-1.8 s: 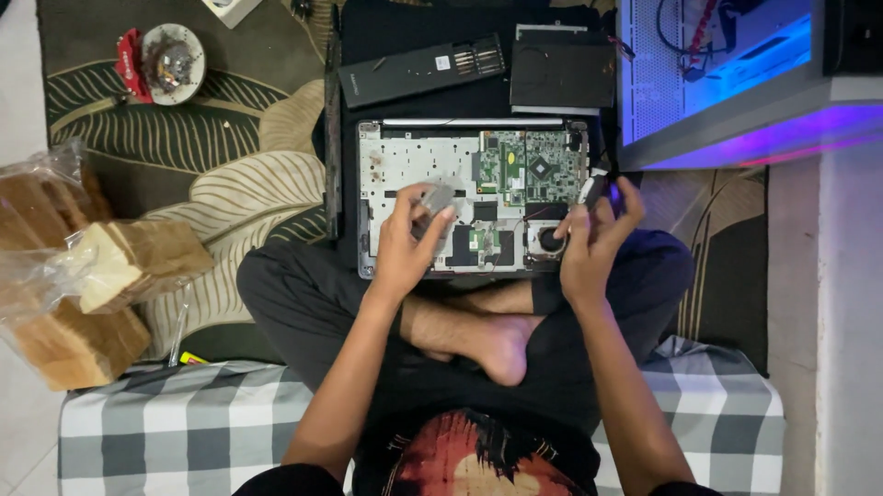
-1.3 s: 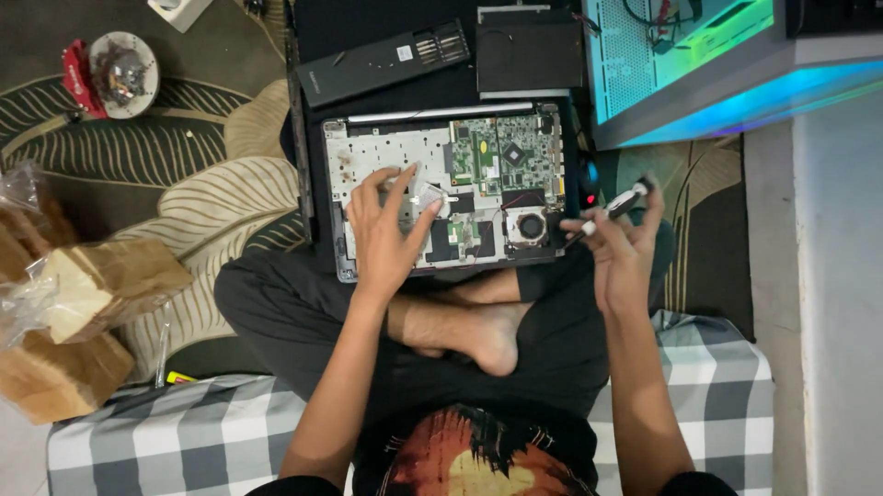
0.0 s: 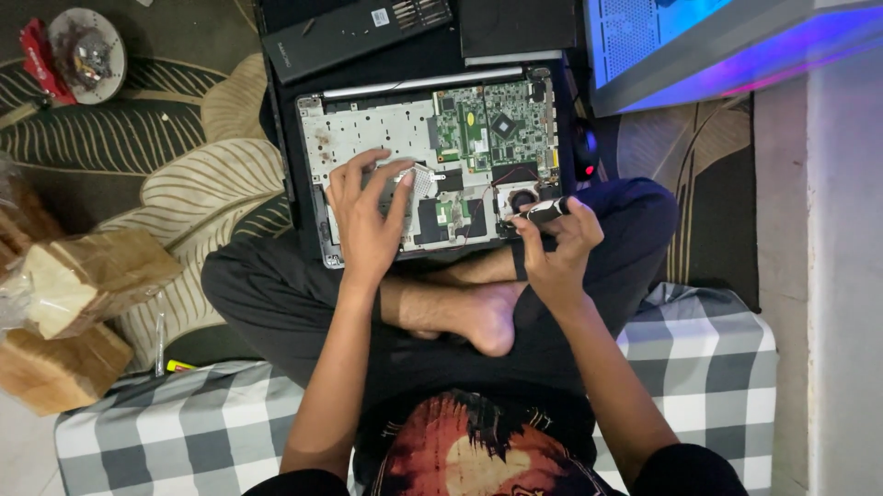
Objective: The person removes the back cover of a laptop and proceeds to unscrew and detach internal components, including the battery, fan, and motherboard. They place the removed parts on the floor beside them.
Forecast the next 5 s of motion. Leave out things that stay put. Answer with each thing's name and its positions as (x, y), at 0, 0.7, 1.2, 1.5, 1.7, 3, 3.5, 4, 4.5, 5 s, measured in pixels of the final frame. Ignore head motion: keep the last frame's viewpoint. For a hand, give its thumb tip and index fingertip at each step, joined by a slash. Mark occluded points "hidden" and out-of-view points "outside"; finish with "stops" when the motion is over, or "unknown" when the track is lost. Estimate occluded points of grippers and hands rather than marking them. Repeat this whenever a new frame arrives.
black and white screwdriver: (544, 211) (522, 226) (521, 231) (517, 228) (515, 231) (524, 227) stops
right hand: (520, 219)/(578, 199) (497, 230)/(524, 226) (502, 235)/(529, 231) (495, 230)/(523, 226) (495, 235)/(521, 235) (500, 231)/(544, 221) (499, 232)/(539, 226) (501, 234)/(547, 230) (502, 234)/(545, 224) (498, 230)/(545, 222)

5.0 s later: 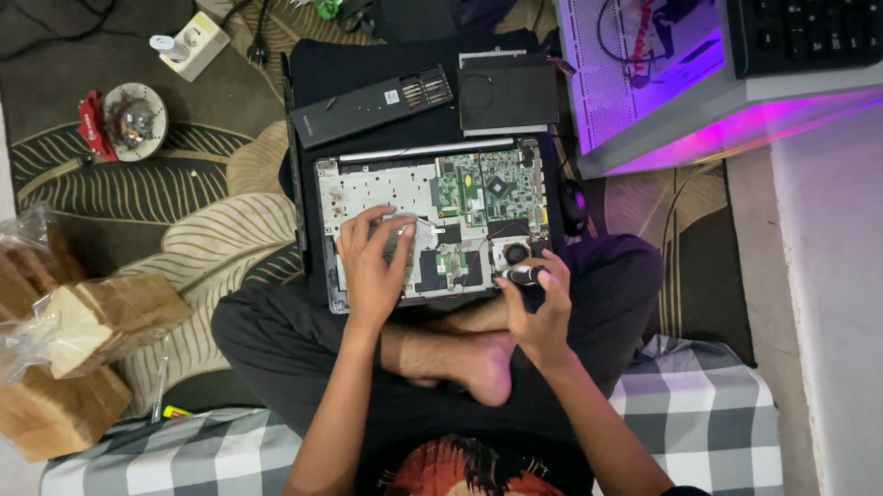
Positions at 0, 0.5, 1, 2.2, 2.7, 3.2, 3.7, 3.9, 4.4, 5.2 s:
black and white screwdriver: (523, 276) (525, 278) (523, 277) (575, 277) (584, 286) (572, 334) (566, 332) stops
laptop cooling fan: (512, 254) (512, 254) (512, 254) (512, 254) (512, 254) (512, 254) (512, 254) (512, 254) (512, 254) (516, 302)
left hand: (411, 229)/(413, 223) (409, 232)/(413, 224) (408, 231)/(412, 224) (501, 296)/(511, 288) (470, 284)/(472, 276) (386, 170)/(385, 167) (385, 144)/(382, 143) (388, 148)/(384, 144) (422, 221)/(425, 220) (514, 301)/(507, 274)
right hand: (498, 278)/(540, 271) (500, 283)/(540, 274) (500, 283)/(540, 276) (543, 287)/(636, 262) (569, 292)/(637, 265) (559, 335)/(583, 319) (554, 334)/(581, 312) (554, 332)/(578, 310) (552, 334)/(575, 313) (548, 336)/(573, 313)

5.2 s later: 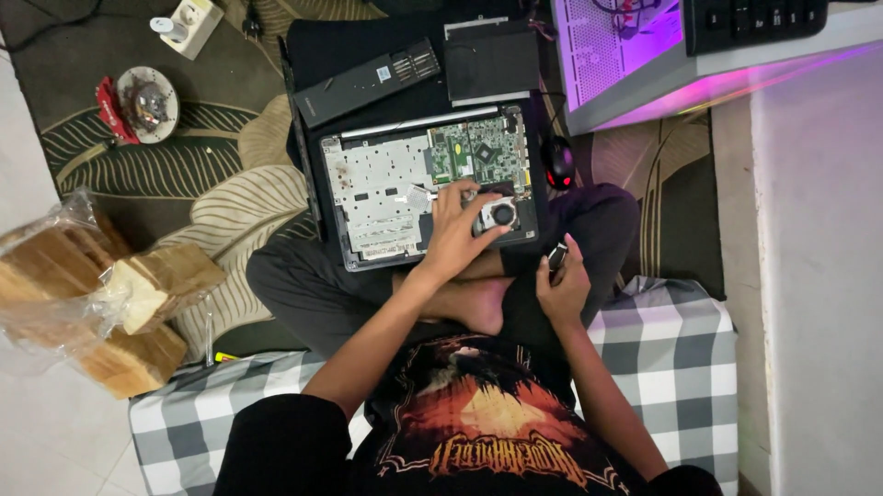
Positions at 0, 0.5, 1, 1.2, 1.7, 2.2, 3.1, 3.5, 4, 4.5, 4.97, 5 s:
black and white screwdriver: (557, 258) (566, 252) (554, 224) (548, 223) (569, 217) (414, 180) (451, 208) (497, 236) (476, 232) (472, 225) (508, 142) (519, 121)
laptop cooling fan: (499, 215) (493, 203) (422, 182) (423, 180) (399, 194) (348, 225) (368, 230) (390, 227) (396, 226) (418, 224) (457, 133) (470, 108)
silver heatsink plate: (419, 198) (419, 198) (419, 198) (419, 198) (419, 198) (419, 198) (421, 202) (439, 237) (427, 235) (420, 229) (447, 139) (458, 114)
left hand: (507, 225)/(499, 198) (492, 208)/(493, 194) (462, 218)/(429, 171) (463, 214)/(427, 163) (409, 204)/(405, 187) (352, 229)/(349, 216) (360, 228)/(362, 213) (408, 239)/(385, 207) (404, 230)/(404, 203) (424, 236)/(417, 202) (401, 204)/(387, 164) (393, 199)/(381, 162)
right hand: (545, 261)/(569, 237) (556, 257)/(582, 233) (544, 226)/(575, 203) (538, 226)/(567, 201) (567, 216)/(599, 196) (404, 196)/(407, 155) (421, 207)/(423, 187) (460, 237)/(467, 228) (439, 236)/(447, 232) (439, 223)/(451, 216) (471, 140)/(485, 123) (480, 117)/(497, 102)

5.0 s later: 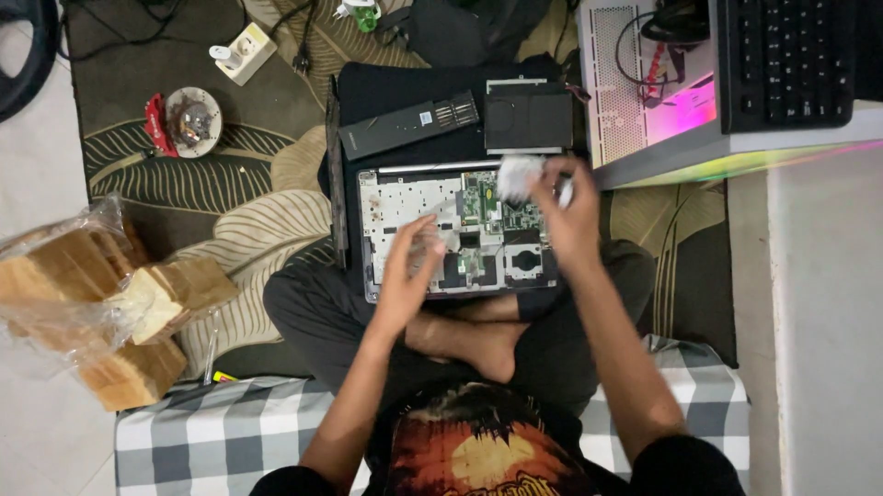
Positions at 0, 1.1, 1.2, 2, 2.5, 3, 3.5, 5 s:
black and white screwdriver: (564, 190) (603, 206) (611, 223) (592, 262) (585, 265) (570, 264) stops
laptop cooling fan: (524, 176) (539, 115) stops
silver heatsink plate: (513, 180) (517, 126) stops
left hand: (442, 248)/(435, 214) (441, 240)/(447, 222) (442, 240)/(449, 222) (488, 239)/(464, 207) (487, 239)/(467, 205) (536, 263)/(536, 229) (540, 276)/(543, 250) (541, 251)/(537, 249)
right hand: (530, 183)/(545, 171) (605, 202)/(597, 187) (614, 217)/(607, 202) (586, 253)/(591, 233) (570, 255)/(567, 240) (552, 259)/(556, 249) (549, 263)/(551, 250) (547, 262)/(558, 247)

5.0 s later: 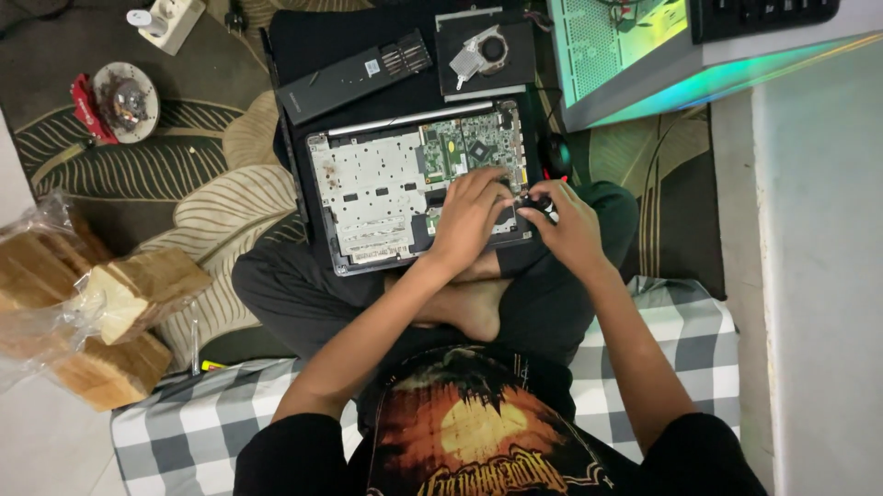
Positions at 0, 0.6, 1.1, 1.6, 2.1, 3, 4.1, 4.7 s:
black and white screwdriver: (541, 205) (552, 184) (546, 189) (550, 178) (590, 86) (575, 88) (579, 137) (588, 189)
green laptop motherboard with black underside: (473, 149) (473, 149) (475, 145) (470, 127) (482, 82) (500, 41) (520, 58) (520, 58)
left hand: (512, 200)/(508, 199) (475, 243)/(479, 220) (453, 184)/(444, 159) (418, 150)/(416, 133) (380, 196)/(384, 183) (410, 203)/(407, 185) (413, 208)/(413, 187) (413, 204)/(415, 187)
right hand: (521, 212)/(531, 194) (528, 175)/(534, 161) (523, 179)/(533, 162) (505, 180)/(525, 136) (554, 76)/(562, 73) (546, 67)/(561, 73) (576, 110)/(590, 88) (579, 192)/(626, 168)

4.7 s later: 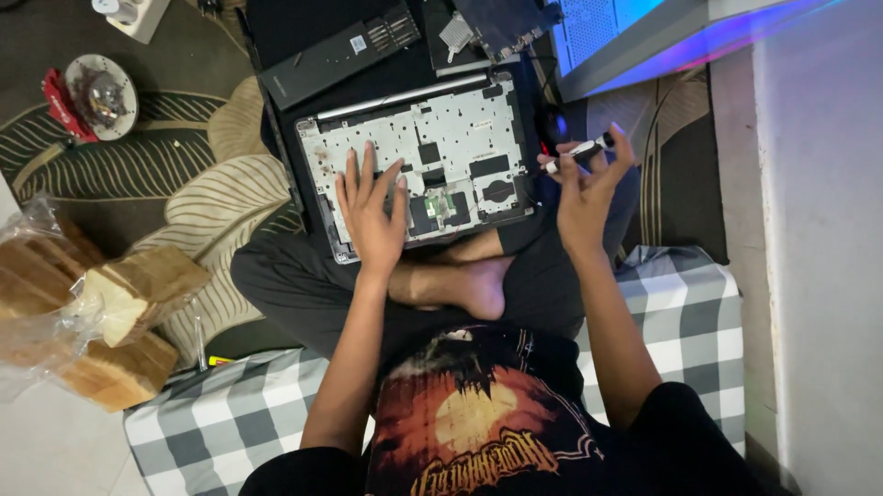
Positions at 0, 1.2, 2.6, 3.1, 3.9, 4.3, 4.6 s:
black and white screwdriver: (579, 153) (552, 170) (555, 166) (552, 166) (591, 159) (536, 174) (554, 171)
left hand: (402, 179)/(403, 162) (402, 179)/(403, 164) (403, 180)/(405, 165) (402, 181)/(403, 165) (378, 172)/(383, 158) (471, 203)/(476, 195) (384, 135)/(388, 131)
right hand: (570, 156)/(617, 128) (530, 174)/(551, 156) (536, 179)/(576, 158) (526, 176)/(576, 152) (563, 169)/(642, 149) (508, 188)/(589, 153) (525, 184)/(605, 153)

